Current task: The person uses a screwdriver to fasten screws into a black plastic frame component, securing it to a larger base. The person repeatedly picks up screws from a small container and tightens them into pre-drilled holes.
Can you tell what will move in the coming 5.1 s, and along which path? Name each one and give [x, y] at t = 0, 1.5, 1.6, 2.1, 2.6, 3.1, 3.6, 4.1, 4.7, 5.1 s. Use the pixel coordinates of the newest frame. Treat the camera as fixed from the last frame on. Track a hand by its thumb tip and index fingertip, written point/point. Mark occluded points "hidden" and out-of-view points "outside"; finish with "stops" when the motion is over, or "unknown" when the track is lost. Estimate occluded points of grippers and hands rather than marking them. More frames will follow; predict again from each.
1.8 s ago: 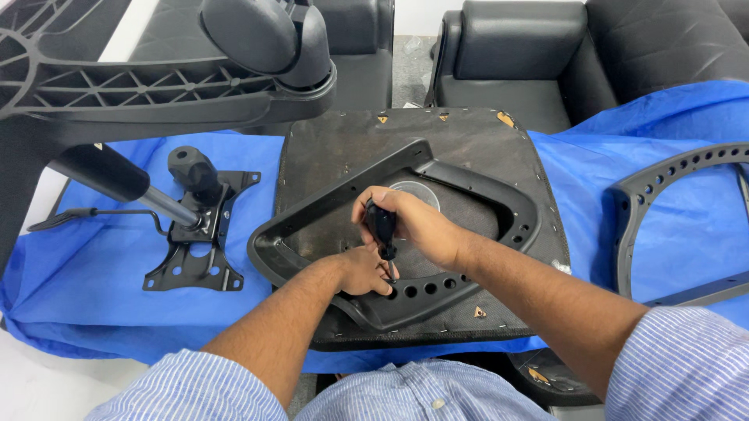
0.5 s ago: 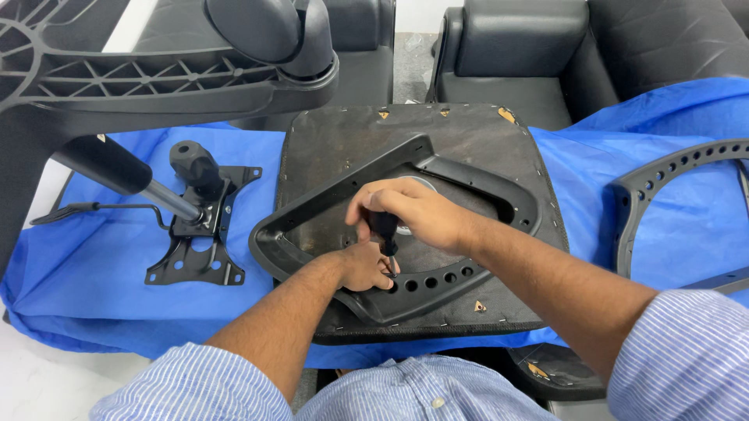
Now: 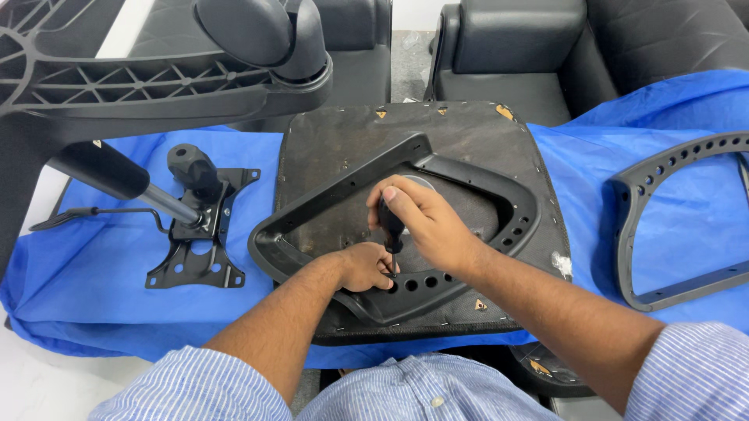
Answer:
right hand: [386, 191]/[370, 210] [370, 199]/[355, 209] [371, 202]/[358, 210] [382, 195]/[361, 208] [382, 197]/[361, 210] [377, 202]/[370, 216] [374, 206]/[363, 217] [387, 197]/[361, 217] [382, 202]/[355, 218] [378, 206]/[373, 217]

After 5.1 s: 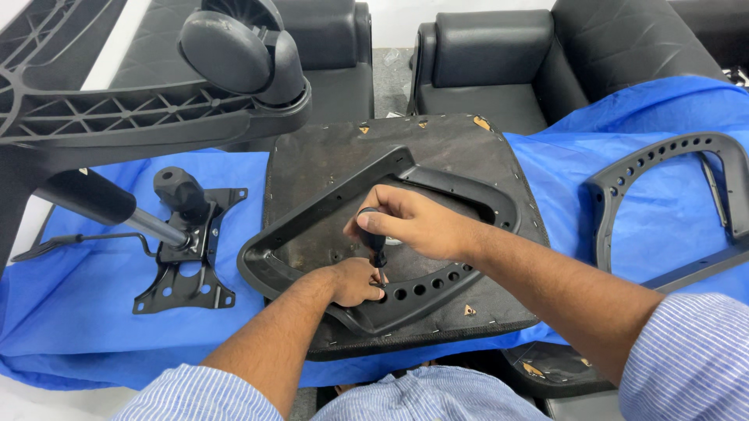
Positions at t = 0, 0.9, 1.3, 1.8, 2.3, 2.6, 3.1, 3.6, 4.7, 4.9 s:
right hand: [363, 216]/[359, 227] [373, 216]/[354, 235] [357, 221]/[352, 231] [372, 224]/[369, 211] [379, 243]/[373, 214] [398, 245]/[378, 229] [391, 256]/[377, 234] [396, 249]/[381, 228] [393, 248]/[372, 234] [391, 255]/[374, 239]

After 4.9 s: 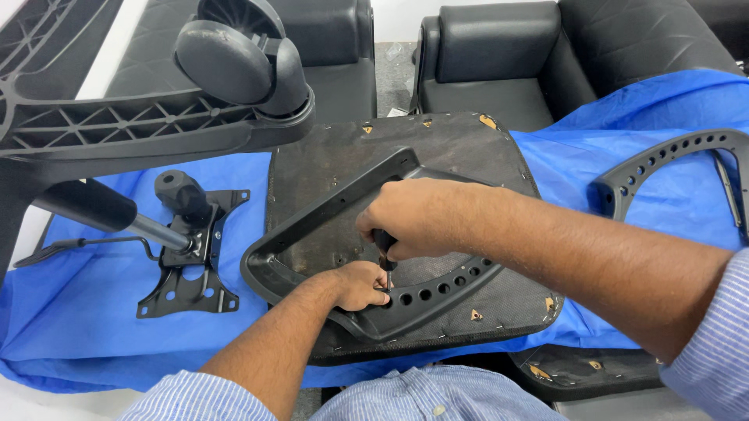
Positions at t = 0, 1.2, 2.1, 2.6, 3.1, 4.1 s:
right hand: [397, 258]/[379, 242] [394, 252]/[372, 234] [400, 255]/[386, 234] [397, 261]/[370, 235] [386, 263]/[376, 243] [381, 256]/[361, 241]

